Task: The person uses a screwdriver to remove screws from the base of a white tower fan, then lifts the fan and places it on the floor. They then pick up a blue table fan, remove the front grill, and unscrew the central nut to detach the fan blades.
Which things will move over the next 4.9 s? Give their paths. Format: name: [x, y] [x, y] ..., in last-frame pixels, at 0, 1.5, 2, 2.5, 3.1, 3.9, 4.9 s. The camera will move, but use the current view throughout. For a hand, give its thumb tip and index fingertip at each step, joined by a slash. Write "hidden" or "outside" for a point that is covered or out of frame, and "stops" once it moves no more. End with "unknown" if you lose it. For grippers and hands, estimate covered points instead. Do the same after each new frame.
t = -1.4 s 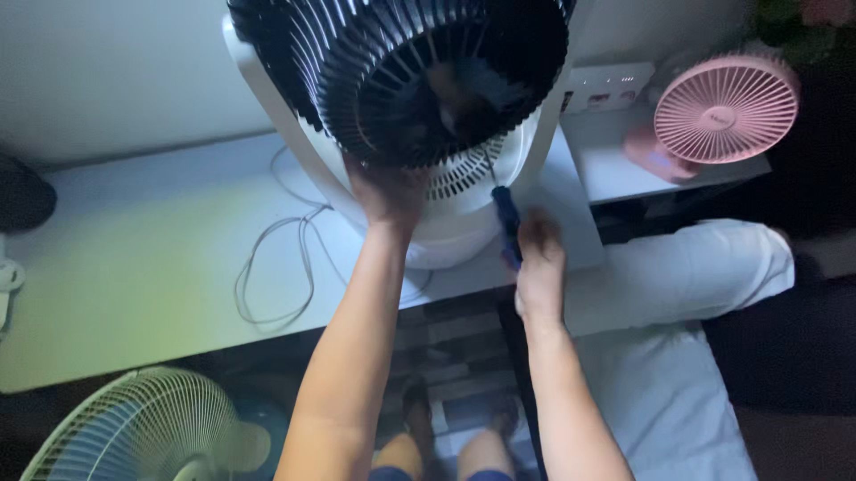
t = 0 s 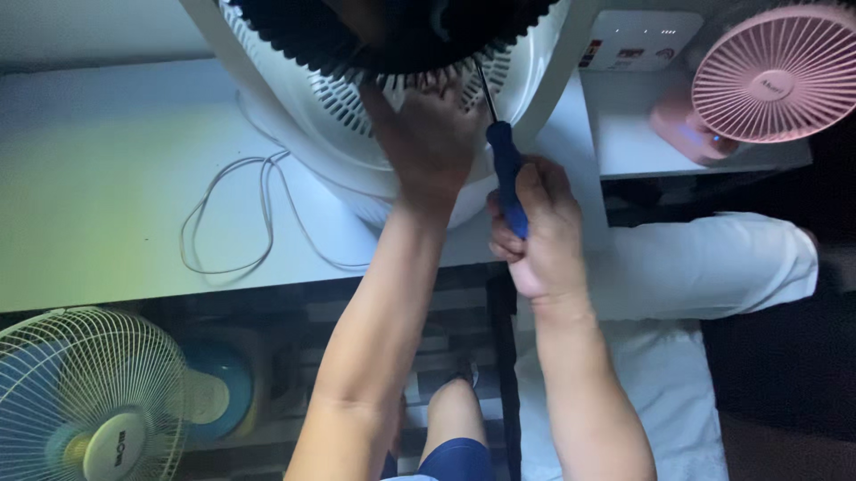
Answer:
blue-handled screwdriver: [503, 150] [493, 155] [490, 162] [487, 162] [489, 159] [510, 146] [491, 141]
left hand: [364, 90]/[426, 41] [353, 78]/[419, 30] [356, 92]/[416, 46] [353, 99]/[419, 46] [350, 98]/[415, 37] [362, 90]/[416, 38] [483, 155]/[471, 112]
right hand: [525, 176]/[519, 165] [504, 186]/[497, 163] [490, 198]/[484, 195] [482, 196]/[497, 186] [480, 205]/[507, 175] [549, 172]/[502, 170] [523, 180]/[507, 170]

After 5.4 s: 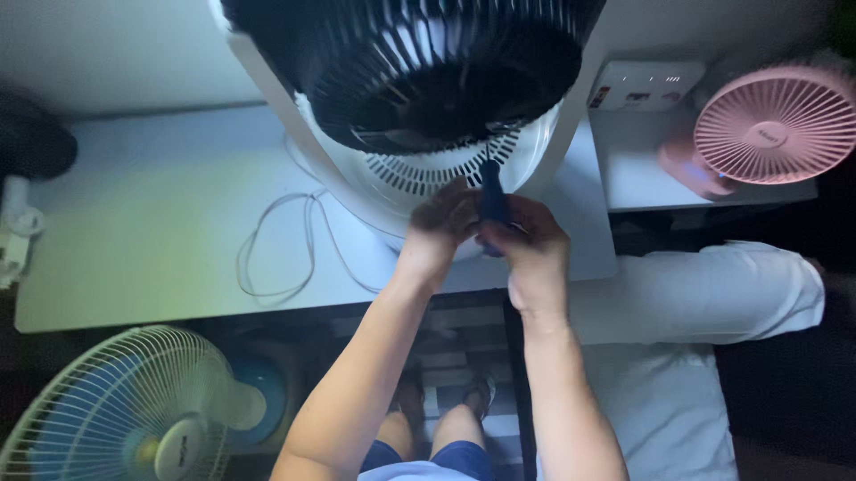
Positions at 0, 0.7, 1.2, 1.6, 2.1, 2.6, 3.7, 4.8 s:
blue-handled screwdriver: [492, 195] [479, 191] [508, 193] [497, 204] [469, 215] [463, 223] stops
left hand: [473, 202]/[471, 176] [378, 141]/[384, 113] [339, 116]/[397, 97] [309, 118]/[375, 89] [279, 99]/[350, 84] [270, 100]/[352, 93] [268, 99]/[352, 85] [283, 114]/[366, 102]
right hand: [489, 229]/[501, 201] [461, 214]/[493, 192] [492, 218]/[527, 202] [523, 216]/[492, 222] [468, 236]/[476, 224] [436, 260]/[474, 239] [442, 252]/[476, 237] [450, 241]/[477, 240]

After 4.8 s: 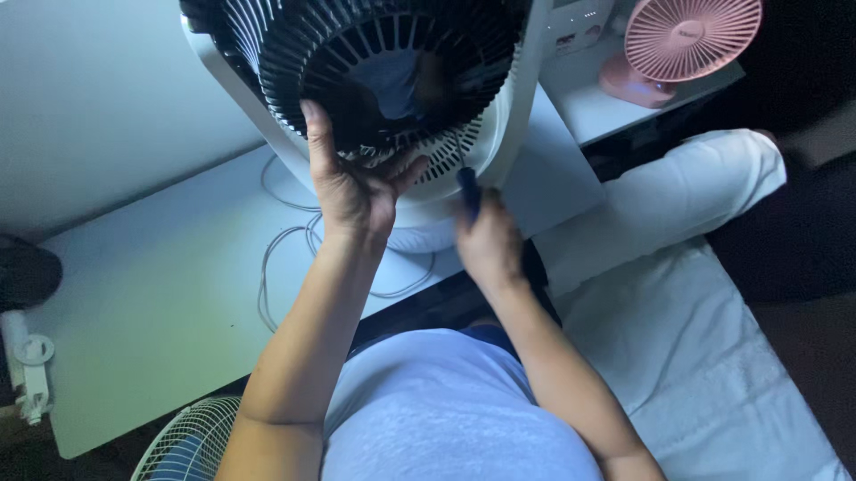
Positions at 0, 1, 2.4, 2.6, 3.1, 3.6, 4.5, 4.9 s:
blue-handled screwdriver: [467, 182] [455, 190] [574, 209] [400, 283] [326, 254] [274, 254] [247, 272] [247, 272]
white fan with black grille: [377, 100] [377, 100] [377, 100] [377, 100] [377, 100] [377, 100] [421, 111] [405, 76]
grey power cord: [284, 254] [284, 254] [284, 254] [284, 254] [279, 233] [301, 261] [298, 215] [284, 233]
left hand: [302, 118]/[351, 100] [306, 126]/[349, 112] [394, 229]/[374, 209] [391, 265]/[363, 250] [372, 280]/[321, 269] [365, 309]/[344, 295] [291, 171]/[311, 170] [307, 221]/[326, 215]
right hand: [457, 204]/[480, 196] [459, 198]/[457, 205] [514, 234]/[530, 222] [405, 293]/[412, 279] [347, 279]/[338, 247] [295, 281]/[288, 257] [554, 117]/[544, 116] [482, 68]/[470, 71]

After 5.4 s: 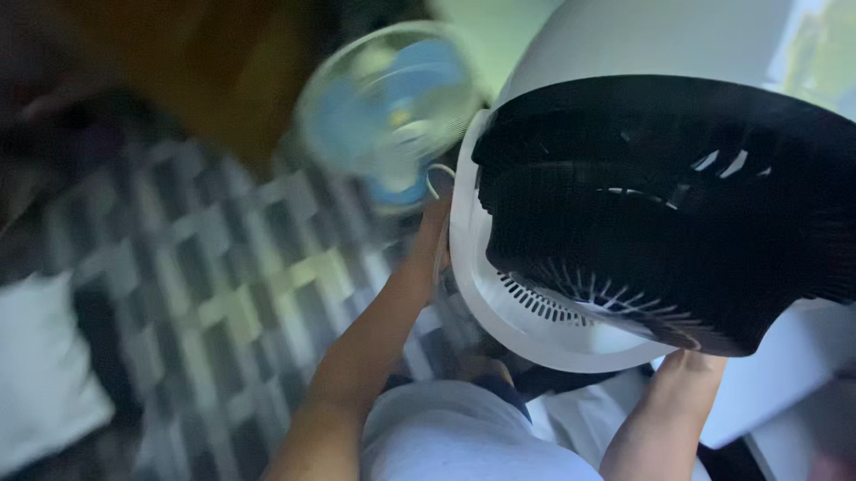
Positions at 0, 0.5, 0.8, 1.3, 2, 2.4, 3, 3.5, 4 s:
white fan with black grille: [655, 194] [346, 219] [219, 287] [175, 315] [171, 309] [175, 305] [152, 184] stops
blue table fan: [391, 120] [391, 120] [391, 120] [391, 120] [391, 120] [391, 120] [391, 120] [306, 132] [322, 166]
round white wire front grill: [408, 136] [408, 136] [408, 136] [408, 136] [408, 136] [408, 136] [408, 136] [322, 158] [337, 192]
left hand: [460, 188]/[478, 195] [219, 262]/[247, 250] [150, 328]/[177, 314] [156, 357]/[180, 347] [176, 346]/[198, 340] [174, 337]/[195, 332] [320, 308]/[327, 307] [277, 178]/[268, 140] [248, 176]/[271, 146]
right hand: [783, 252]/[771, 232] [437, 221]/[425, 218] [333, 252]/[326, 255] [267, 261]/[266, 265] [275, 287]/[274, 288] [287, 288]/[286, 288] [355, 262]/[354, 261] [401, 213]/[397, 214] [397, 167]/[409, 166]

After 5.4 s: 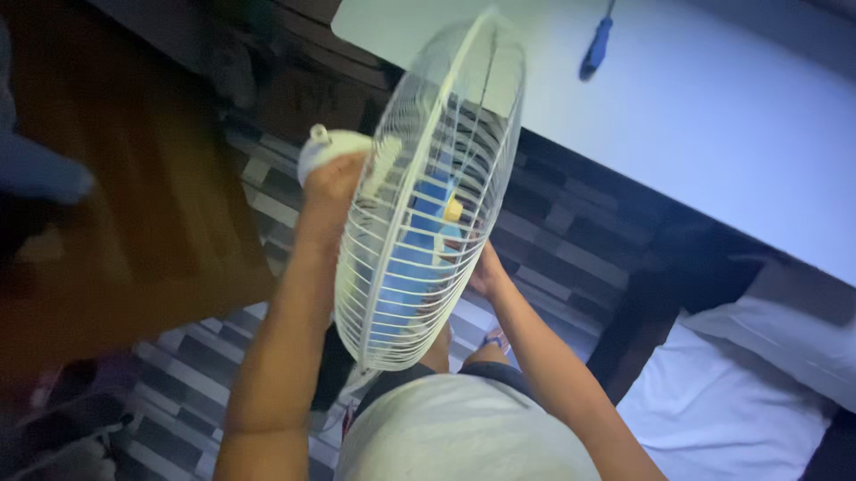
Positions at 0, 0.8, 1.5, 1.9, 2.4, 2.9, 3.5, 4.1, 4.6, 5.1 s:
blue table fan: [415, 200] outside outside outside outside outside stops
round white wire front grill: [471, 220] outside outside outside outside outside stops
left hand: [367, 163]/[381, 159] outside outside outside outside outside outside outside [637, 13]/[649, 10] [666, 18]/[675, 20]
right hand: [481, 225]/[453, 223] [788, 224]/[753, 197] outside outside/[834, 188] outside outside outside outside outside outside

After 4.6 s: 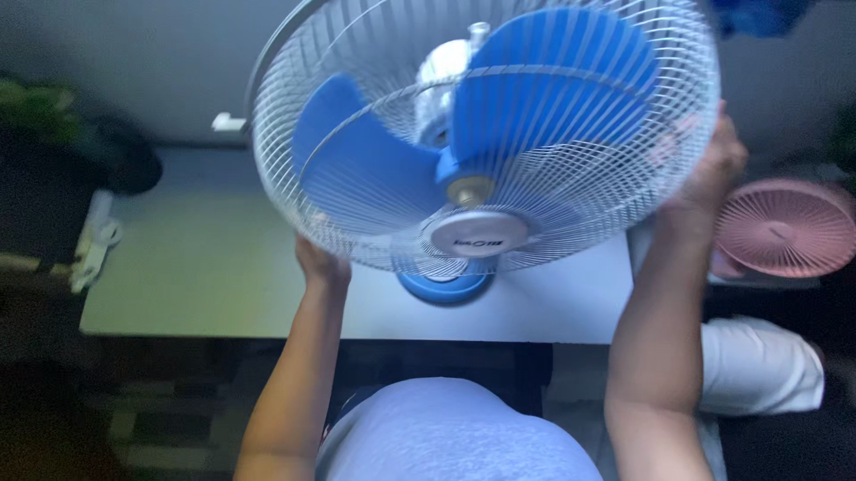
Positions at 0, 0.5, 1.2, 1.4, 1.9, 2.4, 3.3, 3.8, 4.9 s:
round white wire front grill: [477, 232] [477, 232] [477, 232] [477, 232] [477, 232] [477, 232] [507, 232] [536, 244] [169, 286]
left hand: [296, 214]/[316, 200] [307, 216]/[328, 204] [319, 223]/[342, 214] [342, 216]/[364, 206] [353, 213]/[358, 206] [357, 237]/[371, 228] [273, 180]/[283, 145] [312, 233]/[278, 187] [179, 308]/[153, 304]
right hand: [728, 105]/[695, 97] [723, 114]/[708, 94] [734, 143]/[714, 130] [731, 145]/[709, 131] [745, 151]/[723, 136] [741, 148]/[721, 147] [516, 248]/[508, 234] [754, 164]/[716, 129] [349, 239]/[345, 253]

